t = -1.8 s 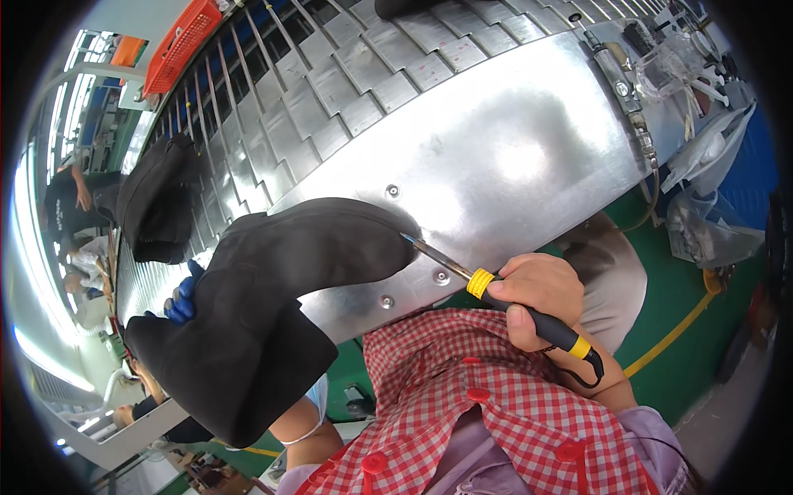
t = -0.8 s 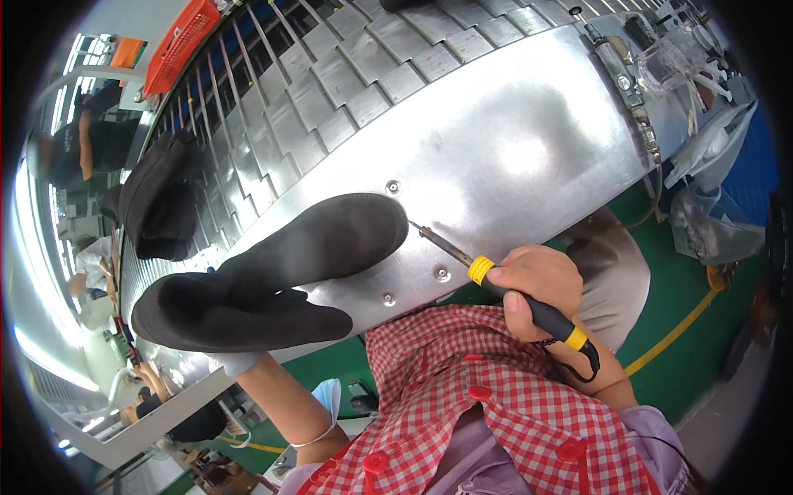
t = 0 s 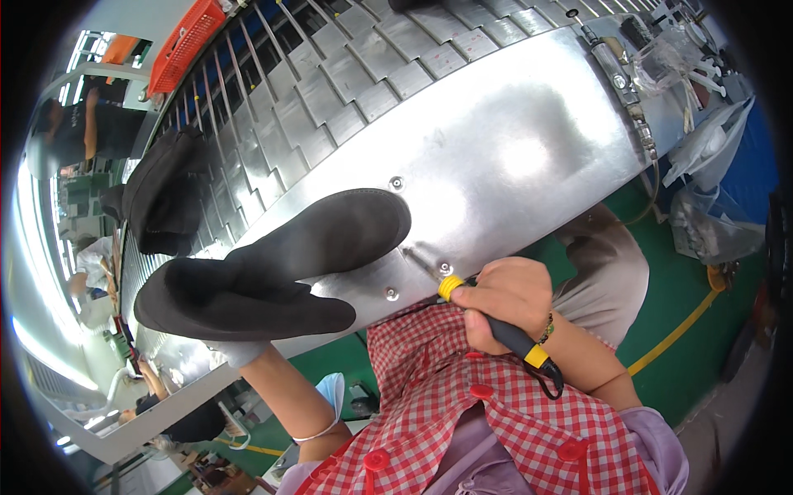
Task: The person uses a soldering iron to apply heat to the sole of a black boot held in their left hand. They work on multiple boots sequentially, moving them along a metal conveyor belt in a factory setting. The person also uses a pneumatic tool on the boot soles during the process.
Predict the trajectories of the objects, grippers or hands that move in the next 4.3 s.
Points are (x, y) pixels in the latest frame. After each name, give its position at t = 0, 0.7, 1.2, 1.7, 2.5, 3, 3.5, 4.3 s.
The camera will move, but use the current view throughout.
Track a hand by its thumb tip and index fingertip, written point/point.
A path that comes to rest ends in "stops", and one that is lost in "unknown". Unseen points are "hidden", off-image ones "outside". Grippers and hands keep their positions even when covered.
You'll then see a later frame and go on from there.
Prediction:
yellow and black soldering iron: (473, 306) (619, 338) (633, 364) (598, 329) (554, 307) (509, 281) (449, 250) (413, 348)
black suede boot: (266, 270) (239, 305) (278, 230) (293, 278) (293, 294) (300, 295) stops
left hand: (198, 295)/(199, 268) (161, 389)/(137, 355) (211, 306)/(208, 273) (247, 371)/(233, 333) (223, 376)/(234, 331) (230, 386)/(238, 336) unknown
right hand: (473, 304)/(465, 292) (631, 349)/(627, 324) (643, 378)/(645, 355) (609, 342)/(605, 318) (564, 323)/(560, 298) (522, 290)/(513, 267) (443, 237)/(436, 222) (404, 346)/(401, 333)

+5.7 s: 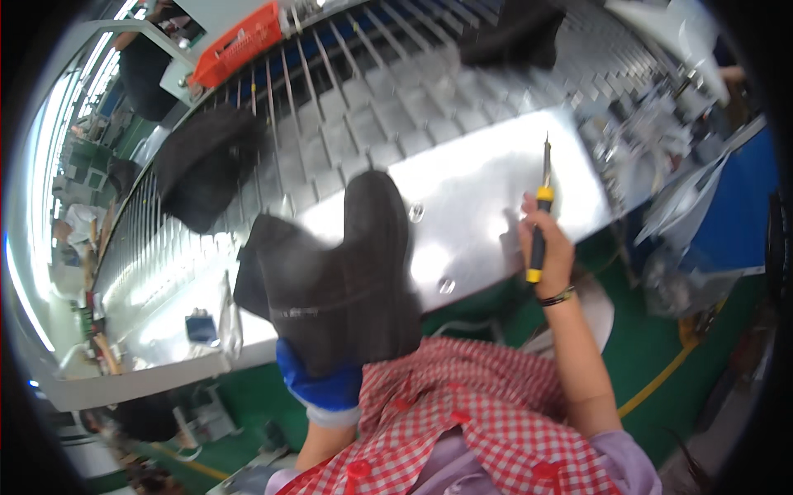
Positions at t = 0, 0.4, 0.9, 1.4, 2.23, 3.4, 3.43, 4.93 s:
yellow and black soldering iron: (543, 213) (531, 198) (533, 201) (541, 200) (548, 204) (533, 205) (532, 203) (540, 196)
black suede boot: (341, 285) (325, 260) (426, 29) (440, 49) stops
black suede boot: (204, 167) (204, 167) (204, 167) (204, 167) (209, 155) (199, 172) (195, 174) (206, 148)
left hand: (283, 344)/(295, 306) (234, 267)/(271, 220) (377, 8)/outside (322, 87)/(340, 82) (198, 122)/(205, 114) (231, 115)/(246, 107) (227, 115)/(241, 107) (103, 204)/(111, 181)
right hand: (522, 225)/(529, 215) (524, 207)/(527, 196) (519, 217)/(524, 199) (532, 212)/(531, 195) (533, 213)/(532, 196) (526, 226)/(525, 204) (525, 225)/(524, 203) (531, 214)/(530, 197)

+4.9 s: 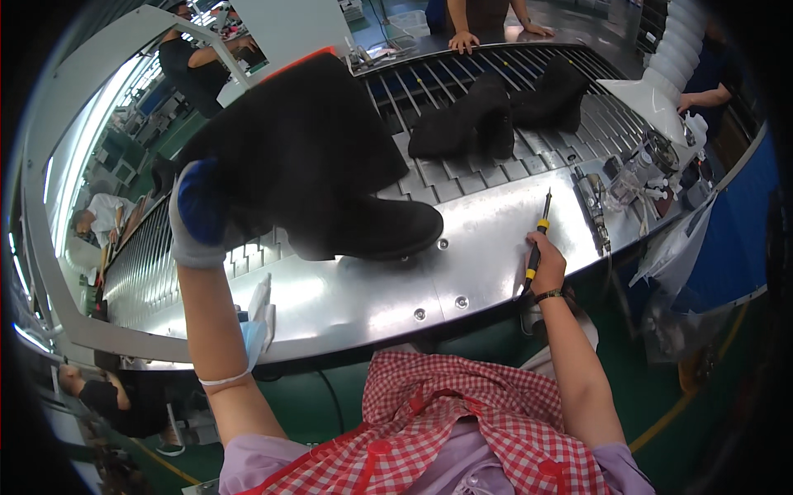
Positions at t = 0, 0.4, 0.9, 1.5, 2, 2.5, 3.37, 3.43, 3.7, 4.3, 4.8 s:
yellow and black soldering iron: (540, 238) (538, 239) (536, 241) (533, 244) (549, 257) (350, 294) (210, 197) (221, 191) (230, 213) (253, 187) (276, 152)
black suede boot: (310, 167) (335, 266) (337, 262) (348, 270) (337, 262) (320, 304) (350, 245) (353, 243) (348, 251) (365, 237) (370, 230)
pneumatic rotary grinder: (591, 205) (591, 205) (591, 205) (591, 205) (591, 205) (591, 205) (591, 205) (591, 205) (584, 203) (589, 196) (570, 296)
left hand: (204, 182)/(216, 167) (263, 270)/(262, 259) (260, 245)/(271, 226) (339, 245)/(337, 234) (273, 274)/(260, 262) (313, 362)/(316, 313) (268, 218)/(259, 207) (273, 215)/(261, 205) (284, 229)/(262, 218) (297, 212)/(281, 206) (320, 196)/(313, 184)
right hand: (533, 252)/(533, 238) (529, 251)/(531, 238) (527, 252)/(530, 238) (529, 252)/(529, 238) (536, 269)/(538, 254) (371, 334)/(322, 317) (578, 247)/(582, 222) (593, 244)/(597, 222) (590, 225)/(597, 209) (588, 218)/(602, 206) (561, 317)/(551, 290)

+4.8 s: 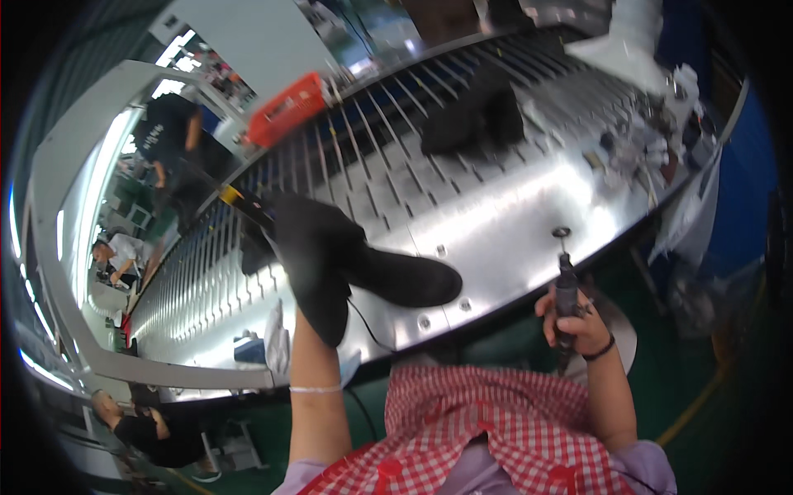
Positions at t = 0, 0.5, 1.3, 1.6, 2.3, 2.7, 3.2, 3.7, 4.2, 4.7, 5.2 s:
yellow and black soldering iron: (238, 202) (240, 188) (277, 162) (283, 157) (280, 168) (276, 173) (272, 176) (269, 183) (273, 180) (298, 169) (293, 172)
black suede boot: (337, 262) (323, 272) (340, 256) (341, 254) (337, 260) (332, 263) (329, 265) (326, 268) (325, 272) (338, 265) (334, 267)
pneumatic rotary grinder: (566, 295) (516, 321) (493, 334) (491, 338) (484, 339) (484, 341) (478, 342) (471, 349) (463, 360) (478, 351) (471, 348)
left hand: (287, 236)/(280, 224) (299, 242)/(293, 224) (313, 227)/(307, 206) (315, 228)/(309, 207) (312, 231)/(306, 207) (308, 235)/(301, 211) (306, 239)/(297, 214) (304, 242)/(295, 215) (302, 241)/(292, 213) (316, 238)/(306, 209) (332, 237)/(321, 207)
right hand: (558, 321)/(546, 291) (502, 367)/(507, 320) (472, 368)/(496, 328) (471, 368)/(495, 330) (466, 368)/(490, 332) (466, 369)/(488, 334) (462, 369)/(485, 336) (458, 375)/(480, 341) (454, 387)/(473, 351) (460, 377)/(484, 343) (456, 374)/(475, 340)

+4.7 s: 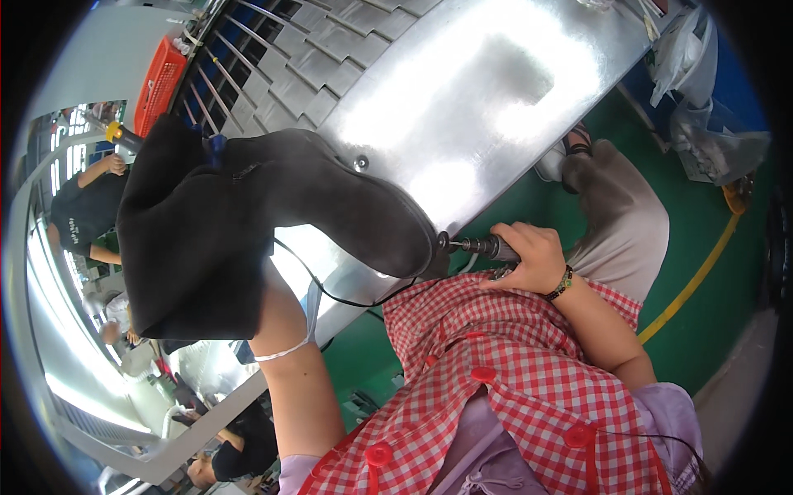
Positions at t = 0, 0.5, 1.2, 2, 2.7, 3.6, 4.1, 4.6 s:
yellow and black soldering iron: (120, 135) (114, 145) (114, 159) (112, 171) (85, 282) (79, 332) (80, 154) (112, 280)
black suede boot: (245, 220) (240, 227) (237, 234) (236, 240) (239, 285) (234, 327) (247, 238) (275, 254)
pneumatic rotary grinder: (496, 249) (486, 247) (481, 260) (474, 270) (547, 85) (526, 62) (525, 48) (525, 48)
left hand: (189, 206)/(167, 172) (209, 191)/(185, 155) (201, 204)/(177, 165) (199, 212)/(172, 172) (174, 303)/(138, 260) (181, 358)/(142, 317) (215, 200)/(171, 156) (149, 281)/(144, 264)
right hand: (480, 283)/(499, 232) (474, 281)/(486, 230) (471, 289)/(481, 239) (467, 304)/(475, 254) (511, 111)/(548, 71) (524, 89)/(529, 31) (133, 169)/(57, 225) (196, 424)/(130, 455)

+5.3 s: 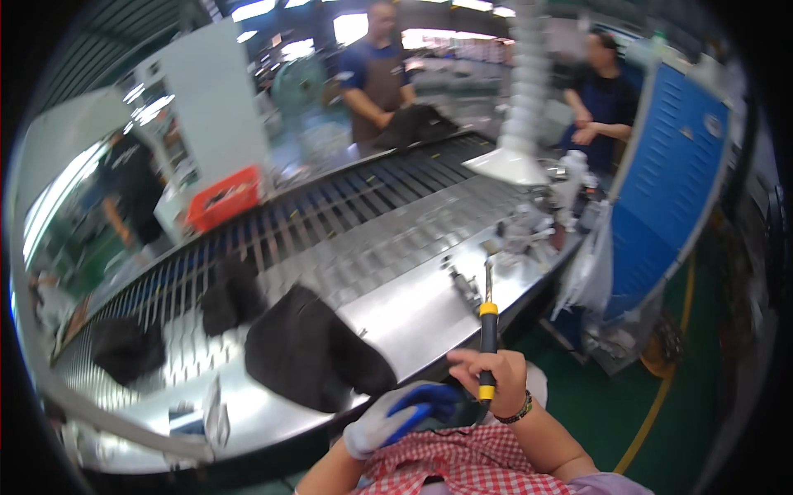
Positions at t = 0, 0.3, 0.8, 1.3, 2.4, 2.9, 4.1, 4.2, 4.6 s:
yellow and black soldering iron: (488, 324) (540, 328) (536, 350) (551, 351) (513, 367) (513, 361) (430, 360) (429, 359) (423, 361)
black suede boot: (310, 353) (315, 333) (309, 329) (305, 330) (320, 320) (334, 313) (287, 410) stops
left hand: (422, 405)/(437, 388) (319, 348)/(313, 345) (332, 323)/(329, 314) (248, 350)/(230, 338) (321, 301)/(314, 276) (326, 279)/(315, 253) (250, 428)/(236, 420) stops
right hand: (456, 376)/(472, 363) (584, 375)/(557, 343) (585, 391)/(553, 345) (545, 381)/(561, 366) (513, 390)/(523, 373) (511, 383)/(524, 361) (442, 359)/(439, 355) (441, 359)/(439, 355) (435, 360)/(433, 356)

